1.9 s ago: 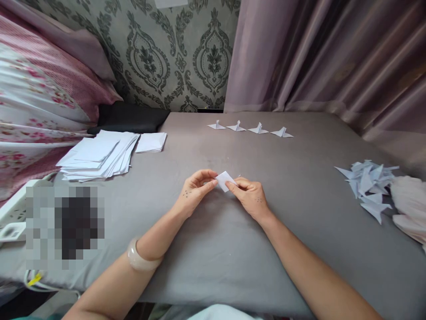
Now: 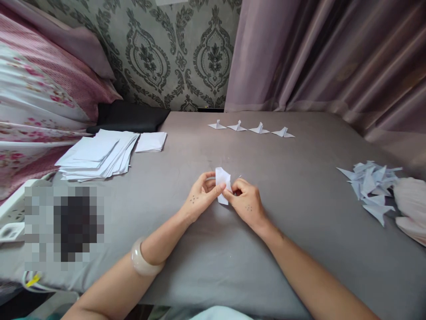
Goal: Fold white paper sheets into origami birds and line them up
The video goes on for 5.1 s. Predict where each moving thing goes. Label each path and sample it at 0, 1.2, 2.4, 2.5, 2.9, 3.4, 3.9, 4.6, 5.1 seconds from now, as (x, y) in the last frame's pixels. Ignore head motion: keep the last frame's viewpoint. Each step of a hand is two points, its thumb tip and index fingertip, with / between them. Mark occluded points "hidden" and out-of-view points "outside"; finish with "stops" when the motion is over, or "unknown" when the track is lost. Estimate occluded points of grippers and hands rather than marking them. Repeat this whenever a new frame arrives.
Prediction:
partly folded white origami paper: (223, 185) (210, 184) (214, 176) (215, 177) (212, 180) stops
left hand: (226, 184)/(221, 177) (210, 177)/(204, 174) (202, 190)/(217, 187) (202, 188)/(217, 186) (204, 191)/(214, 192) (203, 194)/(211, 198) (213, 190)/(214, 194) (214, 186)/(214, 190) (214, 186)/(213, 191)
right hand: (223, 189)/(234, 198) (230, 185)/(220, 183) (230, 184)/(223, 178) (229, 185)/(223, 179) (224, 195)/(220, 189) (225, 196)/(220, 192) (225, 194)/(222, 193) (229, 189)/(226, 191) (232, 194)/(227, 189)

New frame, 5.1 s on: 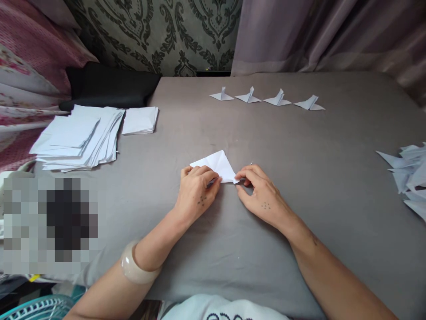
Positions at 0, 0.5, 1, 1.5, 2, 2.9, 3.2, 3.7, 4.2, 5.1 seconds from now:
left hand: (219, 178)/(218, 183) (220, 178)/(218, 183) (220, 178)/(218, 182) (221, 179)/(218, 181) (220, 181)/(230, 183) (222, 183)/(232, 183) (218, 181)/(215, 178) (213, 178)/(206, 187) (210, 174)/(205, 179) unknown
right hand: (241, 187)/(235, 180) (239, 182)/(236, 185) (237, 180)/(236, 185) (235, 180)/(236, 185) (235, 180)/(239, 180) (237, 182)/(231, 177) (235, 188)/(223, 184) (234, 189)/(221, 187) (232, 194)/(218, 181) (234, 186)/(224, 179)

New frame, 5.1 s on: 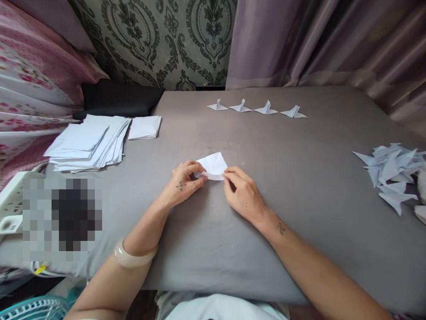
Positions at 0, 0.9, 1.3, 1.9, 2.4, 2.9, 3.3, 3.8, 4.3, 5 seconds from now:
partly folded white origami paper: (213, 166) (230, 164) (229, 164) (229, 163) (228, 164) (227, 163) (227, 165) (227, 165) (233, 164) (227, 164)
right hand: (228, 182)/(219, 176) (231, 181)/(229, 180) (232, 176)/(231, 180) (231, 176)/(232, 180) (231, 173)/(232, 176) (231, 173)/(232, 176) (230, 173)/(232, 175) (230, 174)/(231, 174) (253, 153)/(251, 154) (236, 185)/(230, 175)

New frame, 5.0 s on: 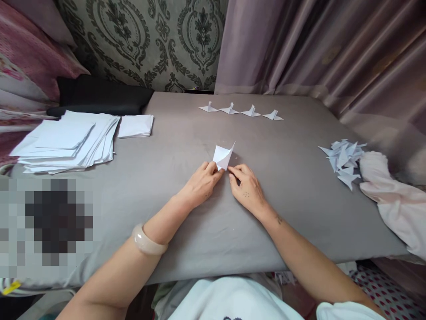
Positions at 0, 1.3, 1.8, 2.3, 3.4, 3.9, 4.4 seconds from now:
left hand: (213, 177)/(224, 172) (212, 168)/(211, 172) (209, 170)/(209, 172) (209, 172)/(210, 172) (209, 169)/(214, 167) (210, 170)/(211, 170) (204, 176)/(210, 174)
right hand: (232, 175)/(226, 168) (227, 178)/(221, 174) (220, 183)/(217, 172) stops

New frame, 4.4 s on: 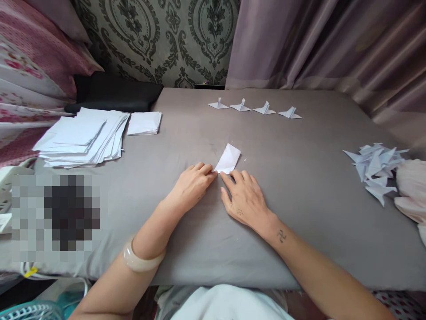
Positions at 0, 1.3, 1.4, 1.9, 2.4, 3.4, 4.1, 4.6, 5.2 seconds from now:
partly folded white origami paper: (228, 159) (230, 160) (230, 160) (231, 159) (226, 162) (218, 168) (217, 166) stops
left hand: (209, 179)/(215, 176) (208, 173)/(220, 170) (211, 176)/(225, 173) (211, 178)/(226, 177) (209, 171)/(222, 164) (227, 184)/(225, 180) (220, 181)/(222, 183) (213, 187)/(223, 183) (223, 175)/(222, 178)
right hand: (224, 189)/(221, 173) (234, 183)/(231, 173) (232, 182)/(232, 168) (235, 174)/(238, 164) (236, 168)/(231, 166) (239, 184)/(232, 180) (235, 183)/(232, 184) (237, 181)/(233, 183) (237, 179)/(234, 181)

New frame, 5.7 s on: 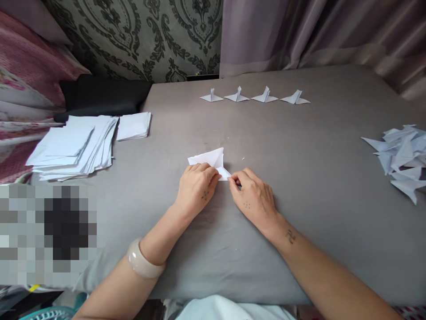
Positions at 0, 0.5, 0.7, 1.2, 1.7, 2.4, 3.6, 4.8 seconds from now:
partly folded white origami paper: (211, 165) (211, 165) (211, 165) (212, 165) (211, 165) (210, 165) (227, 162) (228, 166)
left hand: (217, 174)/(216, 178) (219, 174)/(216, 179) (219, 175)/(216, 179) (218, 175)/(216, 178) (217, 176)/(214, 173) (201, 171)/(207, 169) (212, 175)/(215, 177) (214, 183)/(216, 185)
right hand: (233, 179)/(234, 184) (232, 179)/(234, 183) (235, 179)/(236, 183) (242, 178)/(246, 175) (232, 188)/(219, 185) (228, 195)/(218, 178) (237, 180)/(229, 178) (229, 177)/(233, 185)

